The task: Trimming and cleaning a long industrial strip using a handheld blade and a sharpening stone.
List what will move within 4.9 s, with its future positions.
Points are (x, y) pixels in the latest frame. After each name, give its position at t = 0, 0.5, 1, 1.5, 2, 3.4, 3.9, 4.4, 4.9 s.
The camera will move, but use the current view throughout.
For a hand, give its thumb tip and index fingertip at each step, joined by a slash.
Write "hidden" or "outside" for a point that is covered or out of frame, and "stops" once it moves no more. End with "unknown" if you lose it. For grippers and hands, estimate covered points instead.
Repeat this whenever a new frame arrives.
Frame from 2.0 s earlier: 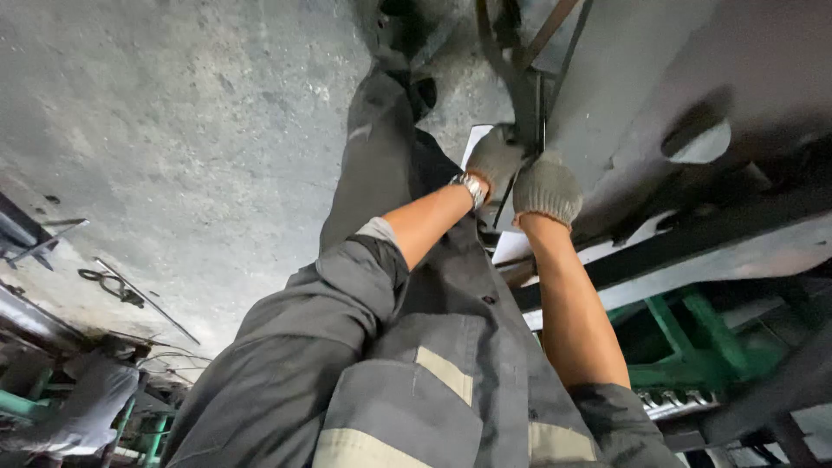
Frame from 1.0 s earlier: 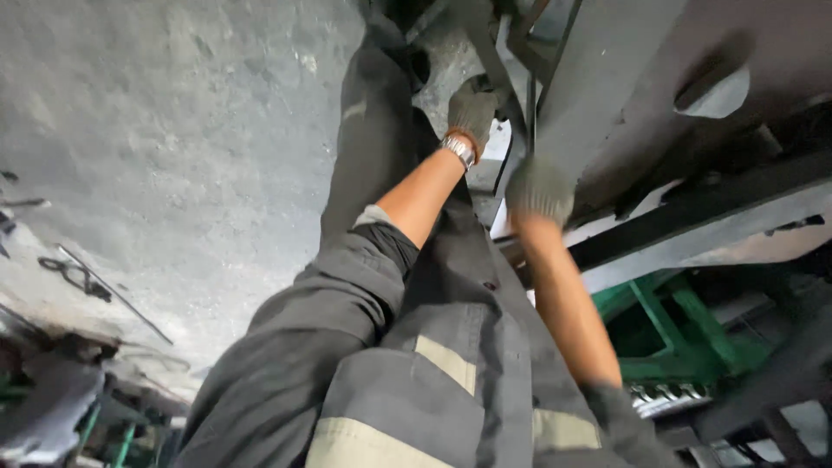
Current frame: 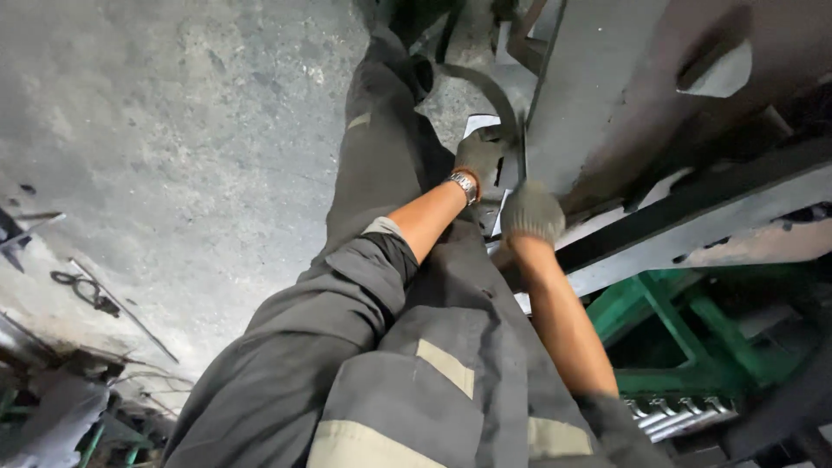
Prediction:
long steel knife: (523, 156) (525, 136) (530, 152) (572, 202) (632, 178) outside (549, 98) (470, 133) (447, 119)
narrow dark rubber strip: (487, 86) (487, 83) (484, 78) (506, 116) (645, 444) hidden hidden hidden hidden
left hand: (502, 140)/(500, 133) (509, 131)/(506, 126) (484, 102)/(483, 100) (480, 142)/(487, 132) outside/(601, 441) unknown
right hand: (521, 187)/(524, 193) (520, 180)/(524, 189) (528, 179)/(531, 188) (565, 223)/(566, 222) (667, 185)/(552, 172) outside (571, 99)/(543, 88) (481, 114)/(473, 105) (456, 99)/(462, 85)

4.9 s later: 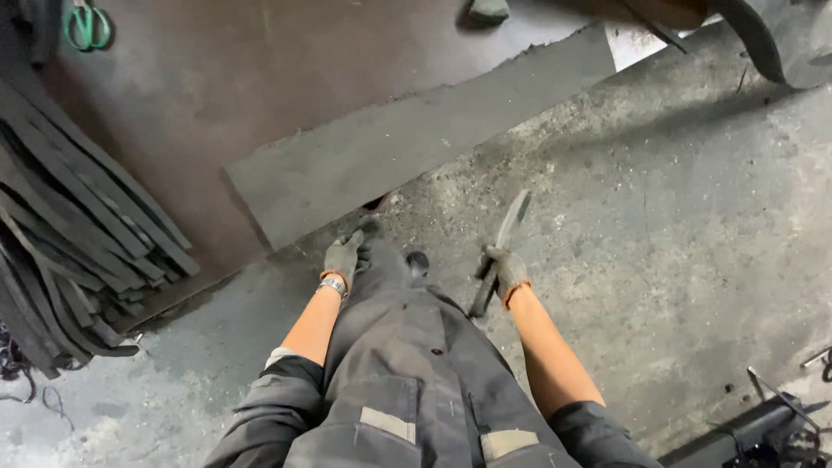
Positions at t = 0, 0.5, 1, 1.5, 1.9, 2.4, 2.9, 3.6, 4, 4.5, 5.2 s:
long steel knife: (502, 244) (535, 213) (574, 151) (566, 153) (568, 154) (568, 148) (566, 151) (571, 146) (559, 146) stops
wide gray rubber sheet: (422, 133) (422, 133) (472, 139) (480, 141) (484, 136) (489, 123) (505, 116) (504, 120) (489, 124) (486, 122) (476, 121)
left hand: (360, 232)/(362, 238) (358, 231)/(377, 223) (358, 221)/(374, 216) (354, 227)/(364, 230) (348, 233)/(365, 231) (350, 226)/(364, 220) (373, 210)/(371, 212) (366, 219)/(381, 212) (364, 215)/(367, 221) (367, 215)/(371, 219) (372, 211)/(379, 211)
right hand: (490, 247)/(483, 245) (522, 211)/(513, 216) (555, 148)/(548, 153) (550, 137)/(537, 156) (556, 139)/(550, 147) (556, 136)/(552, 137) (555, 133)/(549, 141) (557, 129)/(552, 137) (545, 130)/(540, 140) stops

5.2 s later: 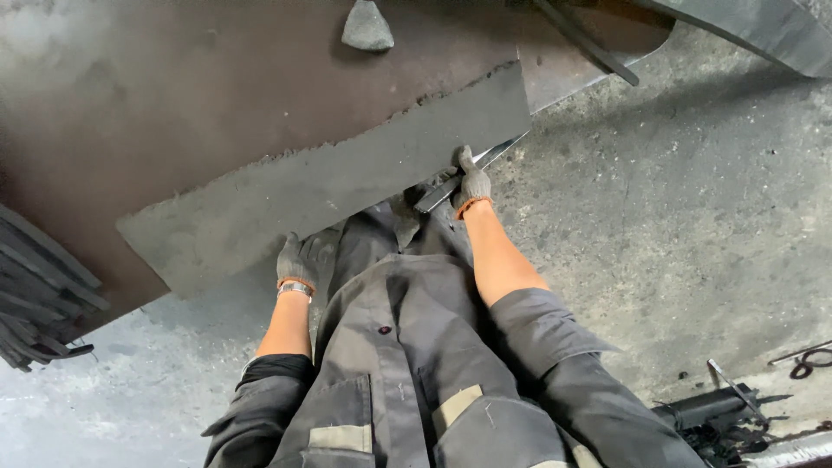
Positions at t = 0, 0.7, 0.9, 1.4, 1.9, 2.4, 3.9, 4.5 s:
long steel knife: (481, 164) (519, 168) (530, 163) (369, 141) (278, 223) (285, 237) (284, 236) (330, 197)
wide gray rubber sheet: (338, 179) (338, 176) (313, 176) (351, 161) (320, 179) (265, 214) stops
left hand: (288, 236)/(304, 230) (306, 227)/(317, 219) (328, 229)/(309, 218) (323, 203)/(324, 204) (309, 215)/(323, 219) (335, 199)/(345, 202) (314, 209)/(322, 201) (325, 210)/(325, 199)
right hand: (468, 146)/(462, 154) (518, 157)/(489, 164) (525, 156)/(507, 170) (371, 159)/(384, 153) (280, 232)/(294, 223) (288, 242)/(295, 227) (303, 239)/(302, 229) (357, 203)/(356, 196)

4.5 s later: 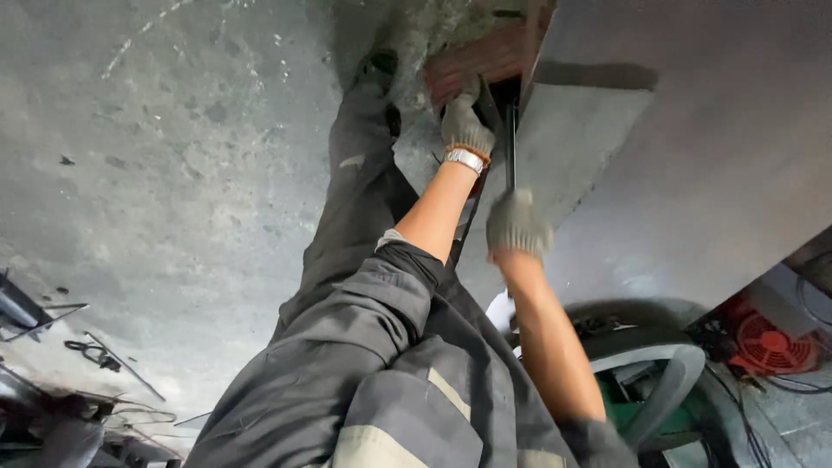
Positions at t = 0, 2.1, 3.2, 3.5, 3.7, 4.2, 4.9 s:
long steel knife: (511, 175) (488, 170) (508, 175) (507, 206) (503, 160) (526, 223) (513, 194)
narrow dark rubber strip: (489, 110) (450, 102) (472, 108) (459, 114) (459, 120) (460, 124) (440, 130)
left hand: (465, 74)/(475, 76) (403, 83)/(406, 58) (470, 122)/(468, 122) (447, 116)/(451, 110) (441, 119)/(444, 122) (432, 110)/(431, 109) (374, 104)/(373, 90)
right hand: (497, 223)/(503, 224) (488, 187)/(499, 195) (502, 210)/(512, 209) (504, 219)/(516, 228) (502, 209)/(510, 210) (518, 223)/(525, 227) (518, 226)/(523, 231)

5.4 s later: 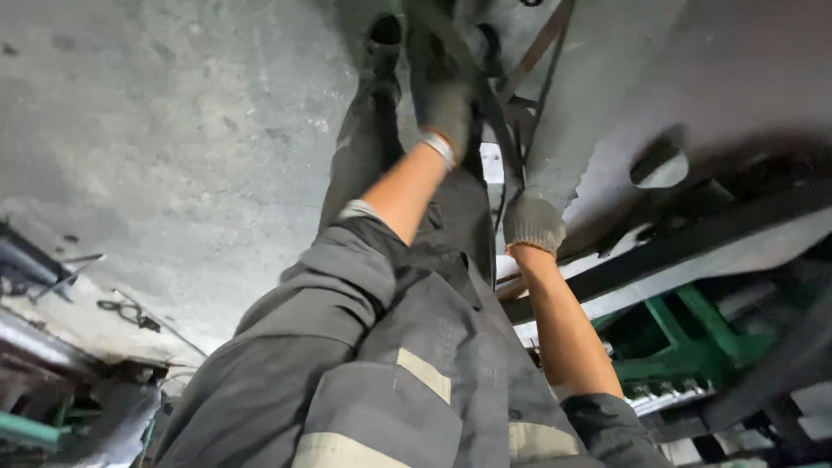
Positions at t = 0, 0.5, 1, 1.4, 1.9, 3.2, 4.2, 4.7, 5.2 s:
long steel knife: (521, 172) (515, 192) (507, 205) (515, 211) (511, 186) (488, 211) (477, 236) (584, 167) (622, 137)
narrow dark rubber strip: (484, 91) (496, 110) (478, 106) (475, 102) (487, 112) (450, 116) (464, 208) (624, 326) hidden
left hand: (456, 103)/(461, 90) (509, 174)/(503, 166) (489, 146)/(486, 134) (481, 127)/(478, 116) (498, 167)/(493, 160) (473, 161)/(468, 154) (453, 240)/(453, 225) (574, 384)/(599, 290) unknown
right hand: (522, 199)/(524, 208) (516, 211)/(520, 217) (508, 223)/(512, 228) (512, 229)/(515, 235) (510, 207)/(514, 216) (482, 229)/(487, 235) (475, 244)/(474, 248) (583, 181)/(578, 177) (635, 134)/(623, 138)

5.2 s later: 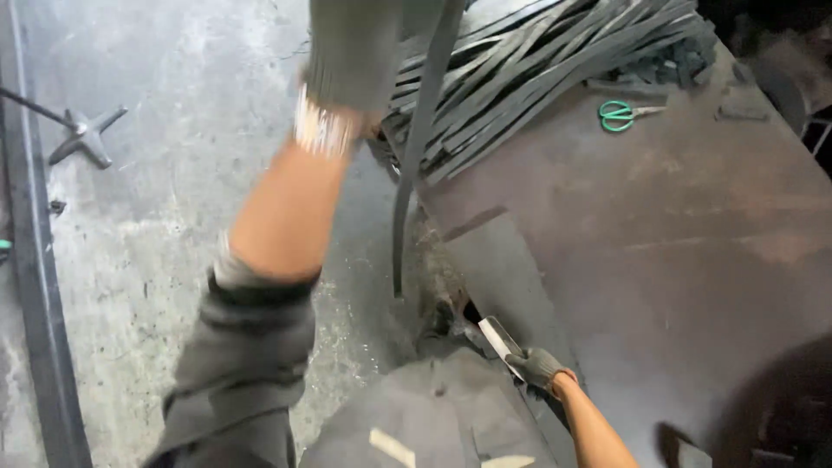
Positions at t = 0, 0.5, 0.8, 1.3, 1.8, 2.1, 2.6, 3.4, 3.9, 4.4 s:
long steel knife: (510, 354) (464, 345) (472, 351) (483, 367) (497, 424) outside outside outside outside outside
wide gray rubber sheet: (523, 312) (523, 312) (523, 312) (523, 312) (523, 312) (523, 312) (493, 387) stops
narrow dark rubber strip: (422, 117) (477, 43) (496, 17) (455, 102) hidden hidden hidden hidden hidden hidden
left hand: (399, 25)/(388, 33) (442, 31)/(446, 35) (448, 46)/(457, 52) (391, 178)/(389, 177) (410, 258)/(405, 253) (429, 308)/(420, 308) (468, 317)/(470, 324) (462, 309)/(459, 315) (471, 318)/(468, 323) (465, 329)/(465, 342)
right hand: (509, 350)/(516, 352) (464, 344)/(464, 361) (474, 348)/(467, 360) (486, 366)/(474, 372) (488, 428)/(479, 418) outside outside outside outside outside

